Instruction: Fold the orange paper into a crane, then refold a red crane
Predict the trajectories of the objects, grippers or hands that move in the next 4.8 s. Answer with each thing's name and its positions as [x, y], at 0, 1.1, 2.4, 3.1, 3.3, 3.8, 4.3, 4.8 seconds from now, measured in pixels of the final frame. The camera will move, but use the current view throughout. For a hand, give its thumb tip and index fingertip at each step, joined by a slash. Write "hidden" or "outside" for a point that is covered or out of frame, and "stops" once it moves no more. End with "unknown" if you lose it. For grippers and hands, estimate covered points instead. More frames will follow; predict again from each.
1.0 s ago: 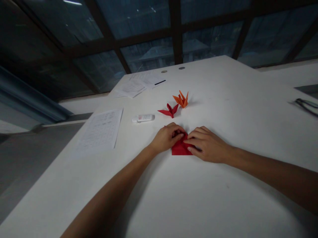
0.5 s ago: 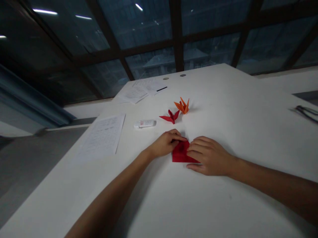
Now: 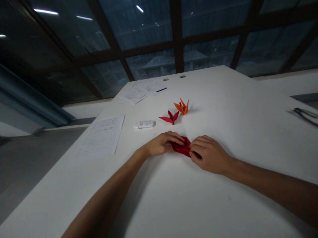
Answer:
left hand: [177, 149]/[186, 146] [180, 147]/[185, 139] [181, 143]/[183, 129] [182, 144]/[184, 140] [183, 148]/[184, 146] [179, 145]/[186, 140] [182, 148]/[184, 146] [182, 151]/[184, 146]
right hand: [191, 152]/[192, 155] [191, 154]/[188, 154] [189, 163]/[184, 160] [189, 164]/[183, 160] [191, 159]/[185, 158] [190, 153]/[184, 150] [188, 158]/[185, 151] [188, 160]/[185, 151]

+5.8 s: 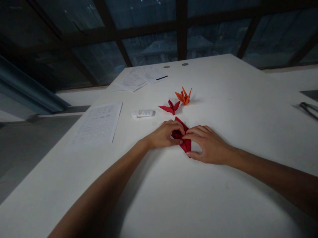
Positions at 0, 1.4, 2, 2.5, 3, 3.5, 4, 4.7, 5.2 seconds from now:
left hand: [182, 142]/[184, 137] [179, 139]/[178, 140] [187, 141]/[185, 129] [182, 127]/[177, 125] [180, 124]/[176, 128] [179, 123]/[174, 129] [177, 120]/[180, 119] [176, 133]/[180, 121] [178, 128]/[177, 115]
right hand: [188, 153]/[183, 140] [198, 136]/[188, 127] [197, 129]/[196, 130] [195, 134]/[194, 126] [193, 136]/[190, 128] [185, 154]/[177, 142] [186, 152]/[183, 144] [185, 157]/[186, 153] [185, 157]/[179, 147]

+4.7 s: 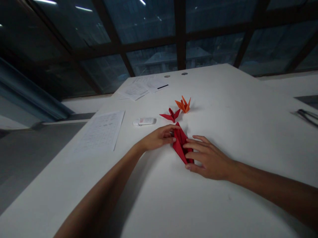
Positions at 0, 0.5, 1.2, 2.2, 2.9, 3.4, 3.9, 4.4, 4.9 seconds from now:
partly folded red origami paper: [182, 144] [181, 145] [182, 149] [186, 148] stops
left hand: [177, 141]/[181, 129] [178, 136]/[177, 123] [179, 135]/[177, 124] [177, 143]/[187, 143] [187, 150]/[184, 148] [185, 148]/[184, 149] [182, 151]/[181, 149] [185, 153]/[185, 148] [185, 153]/[187, 139]
right hand: [186, 166]/[187, 162] [186, 166]/[180, 156] [188, 155]/[184, 150] [192, 147]/[187, 143] [190, 149]/[189, 150] [192, 146]/[192, 150] [192, 149]/[191, 148] [192, 150]/[191, 150] [191, 149]/[189, 147]

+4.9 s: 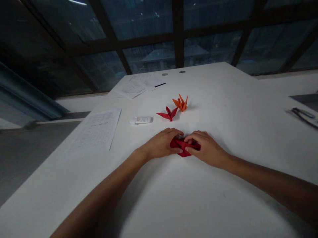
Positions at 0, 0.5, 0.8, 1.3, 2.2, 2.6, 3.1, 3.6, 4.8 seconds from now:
partly folded red origami paper: [183, 147] [183, 142] [182, 136] [180, 141] [182, 143] [184, 142] stops
left hand: [182, 152]/[184, 137] [182, 148]/[178, 143] [180, 143]/[182, 125] [174, 143]/[183, 135] [178, 150]/[179, 146] [183, 146]/[180, 146] [185, 148]/[180, 146] [185, 147]/[182, 142] [185, 145]/[184, 144]
right hand: [187, 147]/[186, 145] [189, 142]/[186, 143] [191, 141]/[187, 143] [191, 146]/[184, 148] [190, 148]/[186, 147] [189, 144]/[188, 146] [190, 144]/[187, 143] [190, 143]/[189, 143] [188, 146]/[188, 146]

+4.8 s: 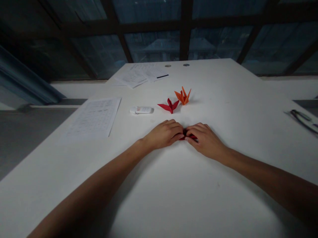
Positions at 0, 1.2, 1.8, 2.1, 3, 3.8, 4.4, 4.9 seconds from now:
partly folded red origami paper: [184, 134] [184, 136] [184, 139] [184, 141] [184, 139] [189, 129] [186, 123] [186, 125]
left hand: [184, 136]/[183, 136] [184, 140]/[181, 140] [184, 143]/[175, 142] [184, 143]/[175, 143] [182, 141]/[181, 136] [190, 132]/[187, 126] [188, 133]/[187, 126] [187, 132]/[188, 125]
right hand: [186, 139]/[186, 138] [187, 137]/[186, 139] [189, 137]/[186, 140] [189, 138]/[186, 140] [187, 140]/[187, 141] [191, 129]/[194, 126] [195, 130]/[194, 130] [195, 136]/[191, 128]

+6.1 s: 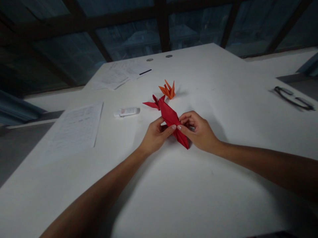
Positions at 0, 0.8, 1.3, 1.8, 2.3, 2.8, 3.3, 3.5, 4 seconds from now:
partly folded red origami paper: [175, 124] [175, 123] [177, 122] [175, 121] [172, 132] [172, 129] [176, 121] [176, 121] [175, 118]
left hand: [177, 126]/[174, 124] [178, 129]/[177, 123] [173, 125]/[173, 125] [173, 126]/[166, 110] [178, 131]/[176, 125] [175, 129]/[175, 124] [175, 126]/[175, 121] [175, 126]/[176, 122] [175, 127]/[174, 125]
right hand: [179, 127]/[180, 121] [179, 129]/[181, 130] [180, 122]/[181, 124] [178, 122]/[176, 114] [184, 128]/[177, 132] [183, 130]/[183, 132] [182, 123]/[183, 121] [182, 124]/[183, 121] [182, 122]/[181, 123]

